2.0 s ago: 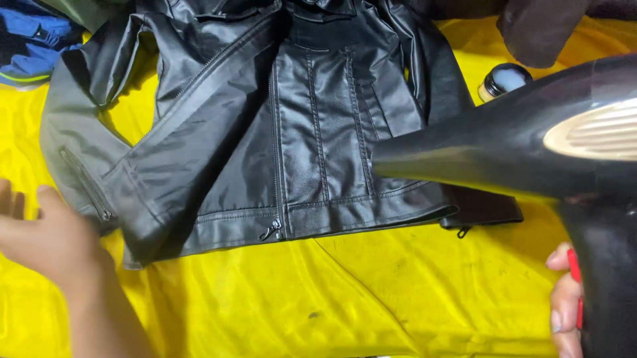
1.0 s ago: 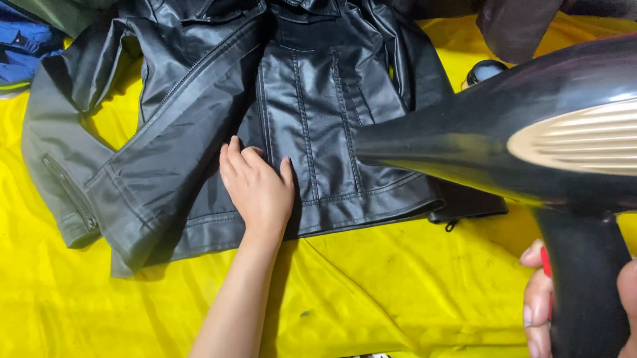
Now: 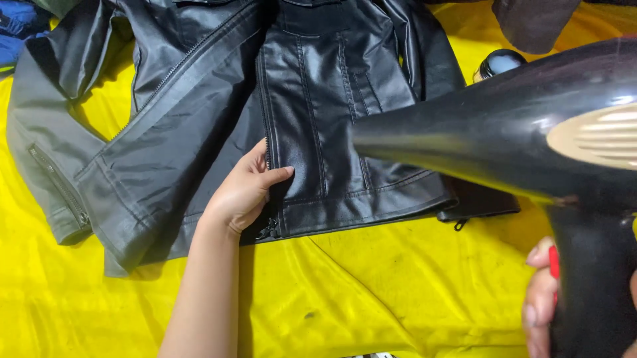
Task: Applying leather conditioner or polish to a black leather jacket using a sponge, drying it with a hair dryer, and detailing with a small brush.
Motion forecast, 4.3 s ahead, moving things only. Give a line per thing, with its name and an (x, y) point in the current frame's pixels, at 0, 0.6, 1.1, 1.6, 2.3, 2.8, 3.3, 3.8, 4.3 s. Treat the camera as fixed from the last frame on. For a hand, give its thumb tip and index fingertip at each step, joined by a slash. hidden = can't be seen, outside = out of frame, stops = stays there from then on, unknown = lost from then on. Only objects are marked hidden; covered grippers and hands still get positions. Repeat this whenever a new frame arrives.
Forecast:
black and gold hair dryer: (552, 134) (522, 96) (541, 101) (548, 116) (534, 124) (560, 143) (557, 141) (560, 111) (517, 101)
left hand: (294, 167)/(296, 137) (278, 124)/(286, 113) (280, 122)/(287, 110) (289, 130)/(290, 116) (287, 143)/(291, 105) (295, 150)/(289, 99) (294, 152)/(289, 104) (293, 147)/(288, 110) (294, 147)/(288, 114)
right hand: outside/(534, 253) (602, 205)/(500, 218) (606, 215)/(511, 218) (624, 251)/(534, 239) (610, 243)/(515, 245) (506, 296)/(484, 340) outside/(544, 266) outside/(538, 244) (588, 213)/(495, 226)

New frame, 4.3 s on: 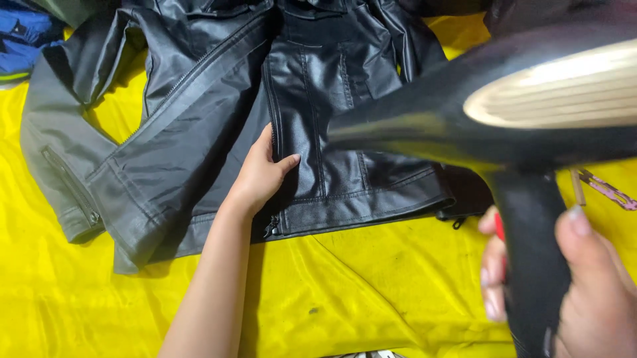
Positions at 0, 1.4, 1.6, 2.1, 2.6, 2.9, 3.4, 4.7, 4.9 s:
black and gold hair dryer: (508, 109) (505, 97) (514, 93) (524, 95) (510, 100) (508, 107) (525, 100) (525, 109) (501, 115)
black leather jacket: (269, 117) (263, 114) (265, 113) (281, 113) (278, 114) (280, 113) (283, 112) (281, 117) (277, 117)
left hand: (297, 153)/(291, 123) (147, 146)/(126, 144) (160, 139)/(128, 139) (296, 135)/(294, 141) (292, 142)/(295, 148) (294, 141)/(298, 150) (295, 140)/(299, 147) (196, 142)/(177, 122) (203, 156)/(190, 145)
right hand: (576, 212)/(490, 227) (491, 207)/(461, 212) (500, 200)/(464, 206) (526, 220)/(477, 224) (524, 233)/(471, 235) (515, 235)/(472, 235) (525, 231)/(479, 231) (539, 234)/(489, 235) (516, 234)/(473, 239)

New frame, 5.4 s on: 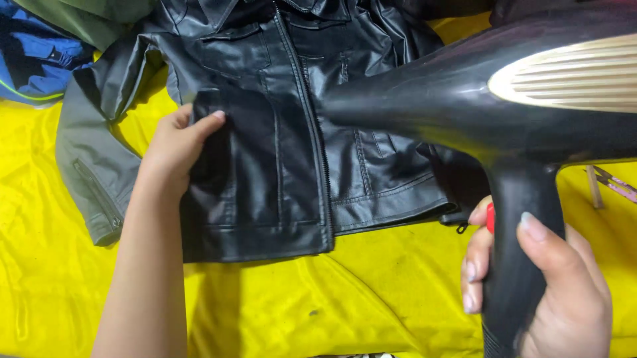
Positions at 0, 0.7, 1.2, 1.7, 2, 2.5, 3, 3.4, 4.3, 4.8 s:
black and gold hair dryer: (518, 94) (480, 113) (483, 125) (509, 110) (505, 110) (535, 110) (519, 103) (521, 106) (529, 105) (493, 120)
black leather jacket: (287, 121) (288, 122) (287, 124) (282, 125) (283, 125) (268, 123) (268, 128) (269, 126) (272, 125) (280, 128)
left hand: (223, 118)/(221, 115) (235, 150)/(233, 137) (219, 138)/(225, 146) (213, 157)/(182, 126) (304, 159)/(286, 127) (249, 125)/(236, 102) (289, 146)/(270, 132) (269, 145)/(269, 127) (310, 98)/(302, 97) (308, 169)/(314, 143)
right hand: (531, 222)/(478, 220) (496, 243)/(454, 242) (503, 245)/(460, 248) (519, 232)/(483, 237) (523, 231)/(483, 237) (556, 223)/(509, 232) (551, 217)/(494, 225) (549, 225)/(497, 232) (580, 242)/(518, 239) (532, 243)/(487, 238)

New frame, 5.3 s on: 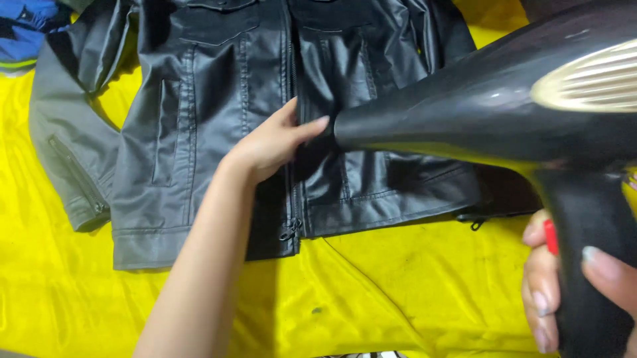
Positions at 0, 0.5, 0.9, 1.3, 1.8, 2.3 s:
black and gold hair dryer: (552, 104) (589, 83) (558, 108) (590, 98) (598, 99) (596, 103)
left hand: (324, 118)/(316, 101) (320, 97)/(323, 77) (303, 122)/(300, 130) (302, 121)/(307, 121) (295, 115)/(301, 117) (294, 114)/(301, 120)
right hand: (588, 256)/(534, 238) outside/(602, 220) (574, 261)/(528, 238) (630, 270)/(553, 250) outside/(563, 249) outside/(570, 251)

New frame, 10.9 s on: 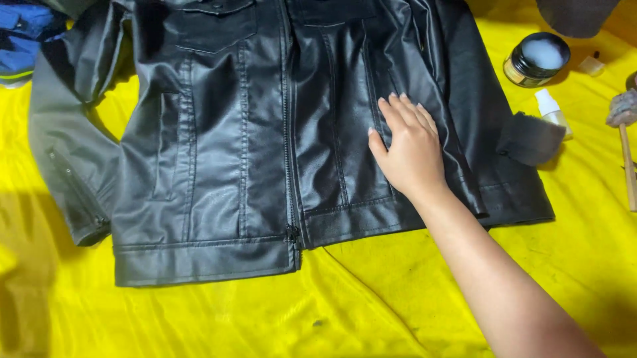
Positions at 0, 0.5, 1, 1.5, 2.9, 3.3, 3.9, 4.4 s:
black leather jacket: (287, 117) (287, 117) (287, 117) (287, 117) (286, 103) stops
black sponge: (530, 139) (530, 139) (530, 139) (530, 139) (530, 139) (510, 124) (428, 131) (341, 122)
right hand: (370, 131)/(379, 103) (370, 131)/(379, 104) (369, 133)/(377, 106) (368, 135)/(377, 107) (515, 143)/(548, 96) (504, 136)/(530, 105) (437, 132)/(427, 115) (334, 144)/(334, 98)

